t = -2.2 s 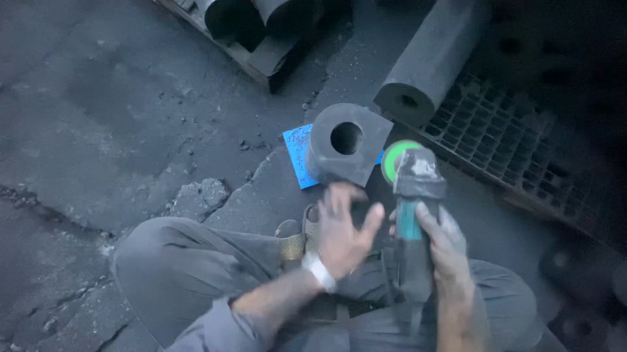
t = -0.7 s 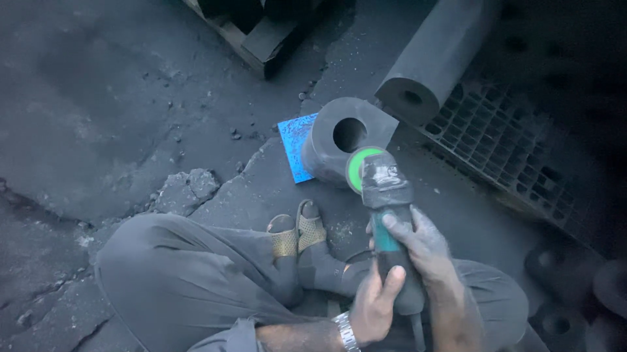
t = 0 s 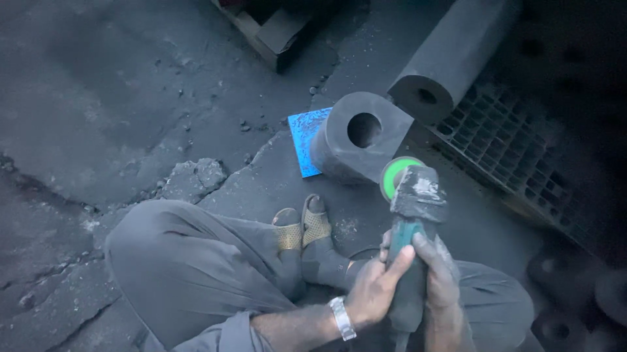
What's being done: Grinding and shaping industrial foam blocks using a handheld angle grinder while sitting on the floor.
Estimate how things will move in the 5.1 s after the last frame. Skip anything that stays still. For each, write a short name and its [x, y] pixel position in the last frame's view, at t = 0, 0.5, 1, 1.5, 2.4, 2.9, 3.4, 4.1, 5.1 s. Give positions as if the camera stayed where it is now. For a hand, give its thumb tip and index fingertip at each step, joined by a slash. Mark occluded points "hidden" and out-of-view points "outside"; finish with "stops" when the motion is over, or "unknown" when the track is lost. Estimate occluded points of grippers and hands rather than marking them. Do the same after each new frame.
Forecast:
angle grinder with green disc: [413, 233] [389, 226] [392, 221] [400, 227] [393, 224] [389, 216] [380, 210] [387, 209] [418, 205]
left hand: [410, 255]/[412, 272] [387, 255]/[394, 268] [387, 243]/[398, 246] [393, 250]/[398, 266] [385, 245]/[396, 259] [381, 239]/[393, 250] [375, 237]/[386, 255] [378, 233]/[391, 251] [412, 231]/[418, 251]
right hand: [421, 234]/[397, 230] [391, 232]/[378, 228] [395, 226]/[378, 227] [403, 229]/[385, 230] [394, 225]/[378, 228] [389, 218]/[375, 218] [380, 214]/[370, 214] [387, 212]/[374, 210] [419, 205]/[405, 205]

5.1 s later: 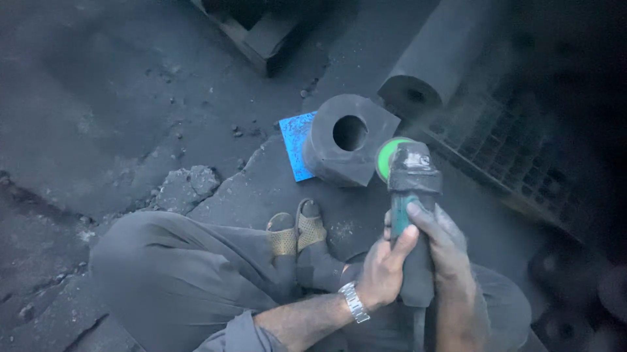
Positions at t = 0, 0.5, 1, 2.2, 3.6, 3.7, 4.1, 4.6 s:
angle grinder with green disc: [412, 205] [404, 209] [392, 212] [404, 218] [389, 216] [383, 213] [378, 214] [377, 217]
left hand: [407, 232]/[414, 251] [398, 253]/[401, 247] [388, 237]/[401, 255] [401, 249]/[397, 231] [386, 247]/[389, 232] [383, 244]/[386, 230] [378, 246]/[380, 228] [376, 249]/[379, 234]
right hand: [413, 205]/[399, 205] [402, 212]/[390, 211] [389, 215]/[382, 213] [402, 214]/[393, 214] [383, 213]/[378, 214] [377, 210]/[375, 212] [372, 210]/[369, 214] [373, 215]/[369, 216]

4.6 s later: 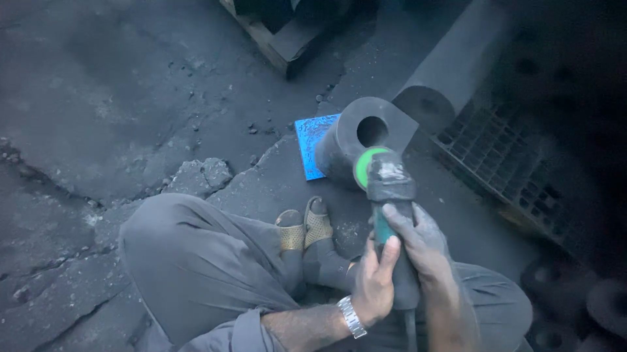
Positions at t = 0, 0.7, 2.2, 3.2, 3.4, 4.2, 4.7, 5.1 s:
angle grinder with green disc: [393, 211] [403, 211] [385, 203] [377, 186] [376, 171] [407, 208] [390, 201] [411, 204]
left hand: [393, 241]/[393, 229] [400, 240]/[396, 229] [382, 230]/[388, 220] [374, 210]/[379, 197] [373, 200]/[377, 190] [407, 237]/[404, 226] [391, 228]/[396, 216] [407, 234]/[403, 222]
right hand: [389, 209]/[383, 211] [401, 206]/[393, 208] [379, 200]/[375, 199] [371, 184]/[366, 187] [374, 171]/[369, 177] [405, 201]/[397, 205] [388, 197]/[382, 199] [410, 200]/[399, 203]

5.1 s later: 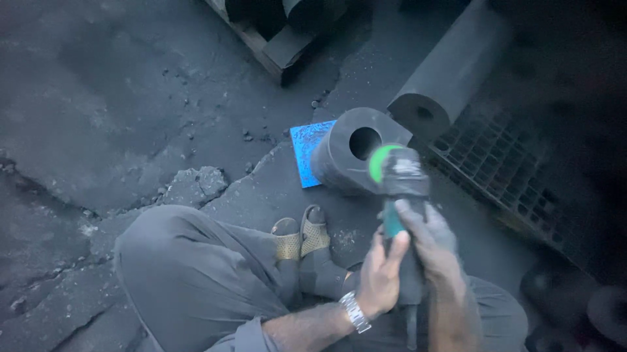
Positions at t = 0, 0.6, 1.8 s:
right hand: [404, 203]/[393, 206] [403, 194]/[395, 194] [400, 209]/[403, 204]

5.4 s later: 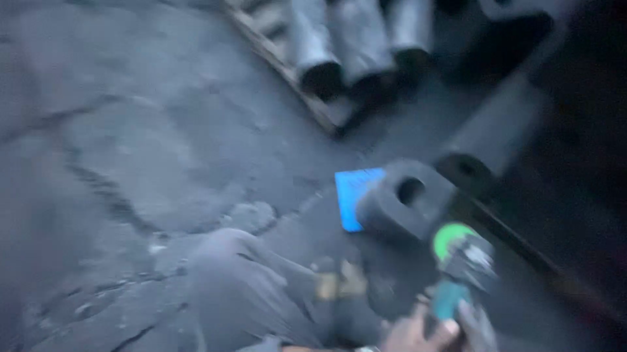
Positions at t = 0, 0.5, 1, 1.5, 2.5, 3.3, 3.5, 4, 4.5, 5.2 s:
angle grinder with green disc: hidden [456, 302] [451, 278] [455, 279] [453, 277] [454, 283] [441, 276] [460, 285] [459, 277] [455, 281]

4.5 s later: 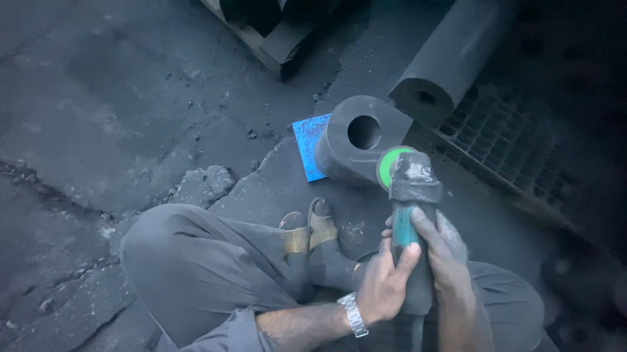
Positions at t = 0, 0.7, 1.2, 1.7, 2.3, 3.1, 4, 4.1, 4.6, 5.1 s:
angle grinder with green disc: [413, 213] [409, 217] [412, 218] [397, 219] [400, 215] [392, 212] [393, 207] [416, 213] [404, 221] [396, 216]
left hand: [415, 248]/[403, 234] [410, 251]/[405, 235] [407, 253]/[403, 238] [396, 255]/[395, 240] [398, 252]/[394, 234] [394, 254]/[394, 234] [386, 237]/[389, 228] [402, 243]/[398, 234] [400, 253]/[398, 244] [393, 255]/[387, 237]
right hand: [419, 210]/[406, 209] [412, 214]/[400, 214] [409, 215]/[398, 215] [400, 219]/[391, 220] [400, 212]/[391, 214] [395, 208]/[385, 210] [395, 205]/[386, 208] [417, 211]/[403, 212] [407, 225]/[392, 221] [396, 220]/[386, 215]

